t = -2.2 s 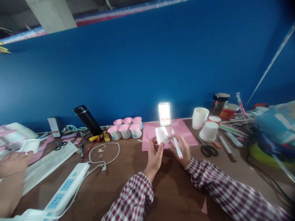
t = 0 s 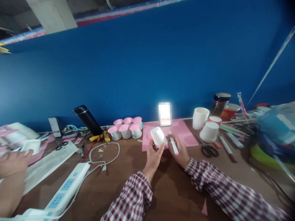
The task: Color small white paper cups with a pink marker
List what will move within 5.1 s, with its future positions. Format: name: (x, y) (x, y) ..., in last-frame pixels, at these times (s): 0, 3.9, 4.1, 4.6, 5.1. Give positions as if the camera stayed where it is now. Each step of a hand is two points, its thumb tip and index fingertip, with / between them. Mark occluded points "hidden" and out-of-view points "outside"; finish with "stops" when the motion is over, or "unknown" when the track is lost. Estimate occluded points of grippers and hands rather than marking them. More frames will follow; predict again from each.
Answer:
small white paper cup: (159, 137) (131, 142) stops
small white paper cup: hidden (153, 136) (156, 142) (156, 143) (161, 142)
pink marker with white barrel: (174, 145) (173, 141) (182, 140) (181, 142) (176, 144)
left hand: (165, 143)/(160, 138) (147, 132)/(153, 129) (149, 138)/(155, 137) (152, 140)/(157, 139) (157, 145)/(158, 137)
right hand: (169, 142)/(168, 136) (170, 142)/(167, 133) (175, 139)/(171, 140) (173, 140)/(170, 139) (170, 141)/(168, 136)

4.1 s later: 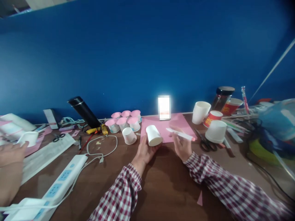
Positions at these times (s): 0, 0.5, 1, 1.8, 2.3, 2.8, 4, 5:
pink marker with white barrel: (181, 134) (180, 136) (174, 138) (175, 139) (174, 139) (172, 139) (175, 142) (174, 142)
left hand: (147, 131)/(153, 131) (151, 133)/(156, 133) (156, 139)/(157, 130) (162, 141)/(150, 128) (165, 144)/(146, 130) (152, 137)/(154, 132) (154, 138)/(154, 134) (152, 136)/(158, 135)
right hand: (174, 132)/(169, 134) (171, 134)/(168, 133) (168, 135)/(166, 130) (169, 134)/(167, 130) (169, 134)/(166, 132) (166, 136)/(163, 133) (166, 142)/(165, 140) (165, 141)/(164, 141)

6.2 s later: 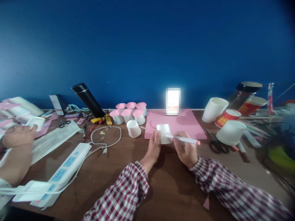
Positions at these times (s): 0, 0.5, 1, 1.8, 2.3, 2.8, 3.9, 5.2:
left hand: (159, 131)/(164, 129) (160, 137)/(155, 130) (157, 133)/(160, 129) (153, 129)/(162, 128) (153, 128)/(165, 128) unknown
right hand: (175, 138)/(173, 137) (176, 137)/(174, 137) (177, 135)/(176, 136) (177, 134)/(176, 138) (177, 138)/(175, 135) (173, 141)/(172, 143) (174, 141)/(172, 143) (172, 142)/(169, 139)

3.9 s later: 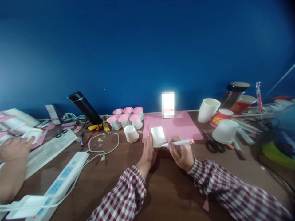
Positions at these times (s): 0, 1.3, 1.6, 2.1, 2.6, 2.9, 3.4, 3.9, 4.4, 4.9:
right hand: (170, 143)/(169, 146) (168, 144)/(166, 142) (170, 142)/(167, 141) (169, 142)/(166, 140) (168, 143)/(165, 141) (168, 144)/(165, 141) (168, 143)/(165, 141) (168, 143)/(166, 142) (169, 142)/(166, 141) (171, 139)/(168, 141)

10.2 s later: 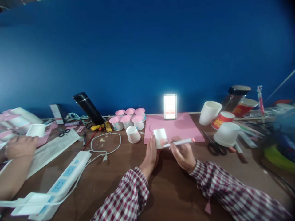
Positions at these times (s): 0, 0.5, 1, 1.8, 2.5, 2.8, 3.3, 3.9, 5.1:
right hand: (171, 143)/(169, 145) (170, 143)/(168, 143) (170, 143)/(168, 143) (171, 141)/(169, 143) (171, 140)/(170, 141) stops

